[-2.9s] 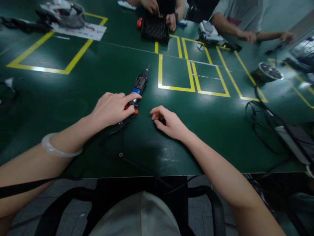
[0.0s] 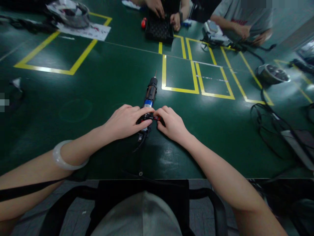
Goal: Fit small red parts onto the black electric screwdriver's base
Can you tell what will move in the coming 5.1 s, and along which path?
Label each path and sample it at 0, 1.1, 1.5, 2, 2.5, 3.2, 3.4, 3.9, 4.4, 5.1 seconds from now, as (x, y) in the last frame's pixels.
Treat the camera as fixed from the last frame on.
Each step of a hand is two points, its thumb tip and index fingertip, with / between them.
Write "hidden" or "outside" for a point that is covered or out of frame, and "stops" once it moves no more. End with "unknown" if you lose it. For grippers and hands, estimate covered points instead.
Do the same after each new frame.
black and blue electric screwdriver: (148, 105) (148, 105) (148, 105) (148, 105) (138, 93) (84, 68) (84, 68) (85, 69) (97, 75) (147, 104)
small red switch part: (155, 117) (151, 125) (151, 124) (152, 126) (138, 113) (91, 82) (91, 83) (101, 85) (107, 88) (155, 116)
left hand: (151, 120)/(154, 111) (148, 115)/(154, 110) (148, 115)/(154, 110) (150, 121)/(153, 110) (137, 109)/(141, 98) (88, 76)/(88, 69) (89, 76)/(89, 69) (91, 77)/(92, 75) (102, 90)/(106, 85) (151, 120)/(152, 111)
right hand: (159, 121)/(154, 119) (154, 128)/(153, 129) (155, 127)/(152, 129) (156, 129)/(153, 128) (160, 126)/(155, 123) (161, 123)/(156, 120) (161, 123)/(156, 120) (161, 123)/(156, 120) (161, 123)/(156, 120) (163, 121)/(157, 115)

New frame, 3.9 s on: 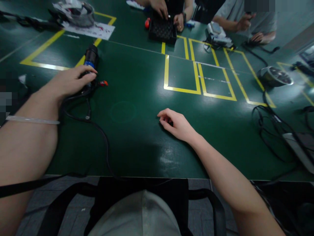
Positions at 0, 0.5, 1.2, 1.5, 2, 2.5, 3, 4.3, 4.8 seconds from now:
black and blue electric screwdriver: (89, 67) (101, 73) (149, 103) stops
small red switch part: (104, 83) (110, 86) (157, 115) (159, 118) (160, 123) (158, 124) (156, 123) stops
left hand: (95, 75)/(96, 73) (105, 88)/(109, 83) (153, 119)/(154, 110) (153, 118)/(155, 110) (154, 118)/(155, 110) (152, 115)/(155, 110) (152, 115)/(155, 110) (152, 120)/(155, 110) (153, 119)/(154, 110)
right hand: (163, 122)/(158, 119) (162, 122)/(157, 119) (165, 120)/(159, 114) (164, 122)/(155, 112) (162, 125)/(161, 123) (158, 129)/(160, 125) (157, 128)/(156, 125) (157, 131)/(155, 122) (157, 131)/(155, 122)

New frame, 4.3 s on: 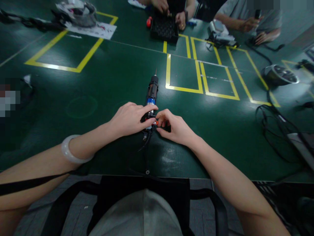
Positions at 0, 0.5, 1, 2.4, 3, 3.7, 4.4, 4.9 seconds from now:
black and blue electric screwdriver: (151, 103) (151, 103) (151, 103) (115, 74) (81, 62) (112, 80) (151, 100) (151, 100)
small red switch part: (156, 123) (157, 123) (156, 123) (118, 90) (89, 75) (117, 97) (160, 122) (161, 119)
left hand: (154, 119)/(156, 109) (154, 118)/(156, 109) (154, 118)/(156, 109) (115, 84)/(119, 77) (86, 67)/(87, 63) (114, 92)/(118, 84) (158, 117)/(156, 106) (152, 111)/(156, 106)
right hand: (159, 130)/(157, 121) (159, 130)/(156, 121) (158, 130)/(156, 122) (163, 125)/(161, 117) (164, 125)/(160, 117) (163, 123)/(159, 118) (162, 127)/(160, 120) (164, 123)/(163, 122)

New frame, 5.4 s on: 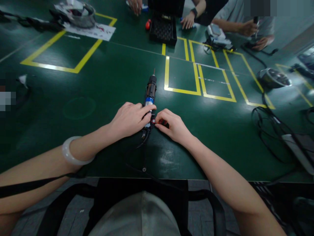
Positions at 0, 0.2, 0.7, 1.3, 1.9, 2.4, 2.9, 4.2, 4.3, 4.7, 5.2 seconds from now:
black and blue electric screwdriver: (150, 102) (149, 102) (150, 102) (144, 98) (92, 68) (84, 65) (88, 66) (156, 107) stops
small red switch part: (155, 121) (154, 120) (155, 121) (146, 118) (98, 83) (90, 79) (107, 84) (163, 121) (164, 121) (163, 126) (162, 127)
left hand: (150, 113)/(155, 107) (151, 113)/(155, 107) (152, 117)/(154, 108) (143, 113)/(148, 104) (96, 78)/(98, 73) (90, 75)/(90, 70) (96, 77)/(97, 74) (157, 120)/(160, 114) stops
right hand: (157, 125)/(157, 126) (158, 124)/(155, 125) (160, 126)/(155, 122) (163, 123)/(159, 118) (165, 122)/(160, 117) (164, 122)/(159, 118) (163, 121)/(158, 118) (167, 124)/(165, 122) (167, 125)/(167, 123) (164, 127)/(167, 126) (163, 130)/(166, 127)

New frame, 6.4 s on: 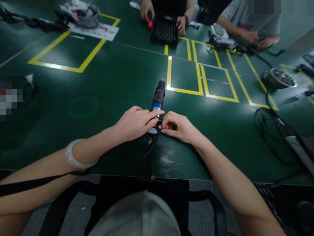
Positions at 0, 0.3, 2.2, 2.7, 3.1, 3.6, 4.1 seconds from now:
black and blue electric screwdriver: (157, 107) (157, 107) hidden hidden (105, 70) (143, 93) (151, 99)
small red switch part: (161, 127) (161, 127) hidden (103, 81) (112, 82) (148, 104) (160, 109)
right hand: (162, 131)/(164, 130) (164, 130)/(163, 130) (157, 111)/(158, 112) (157, 112)/(158, 113) (157, 112)/(157, 113) (158, 112)/(153, 107) (161, 112)/(161, 112)

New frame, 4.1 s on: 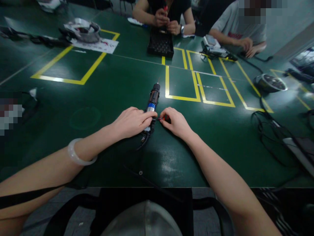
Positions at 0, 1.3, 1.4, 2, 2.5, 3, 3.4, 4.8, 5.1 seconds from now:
black and blue electric screwdriver: (152, 108) (150, 109) (150, 109) (150, 108) (150, 108) (150, 108) (140, 101) (97, 81) (118, 89)
small red switch part: (161, 119) (153, 126) (153, 126) (153, 127) (152, 127) (153, 128) (138, 119) (109, 98) (124, 102)
left hand: (152, 118)/(156, 115) (151, 120)/(155, 116) (151, 120)/(155, 115) (151, 120)/(155, 116) (151, 119)/(156, 115) (152, 124)/(155, 116) (137, 114)/(142, 106) (104, 93)/(103, 88) (122, 103)/(123, 97)
right hand: (161, 120)/(161, 120) (156, 130)/(156, 130) (156, 130)/(156, 130) (157, 130)/(157, 131) (156, 130)/(156, 130) (160, 131)/(158, 129) (160, 130)/(158, 128) (158, 129)/(155, 130) (157, 129)/(155, 130)

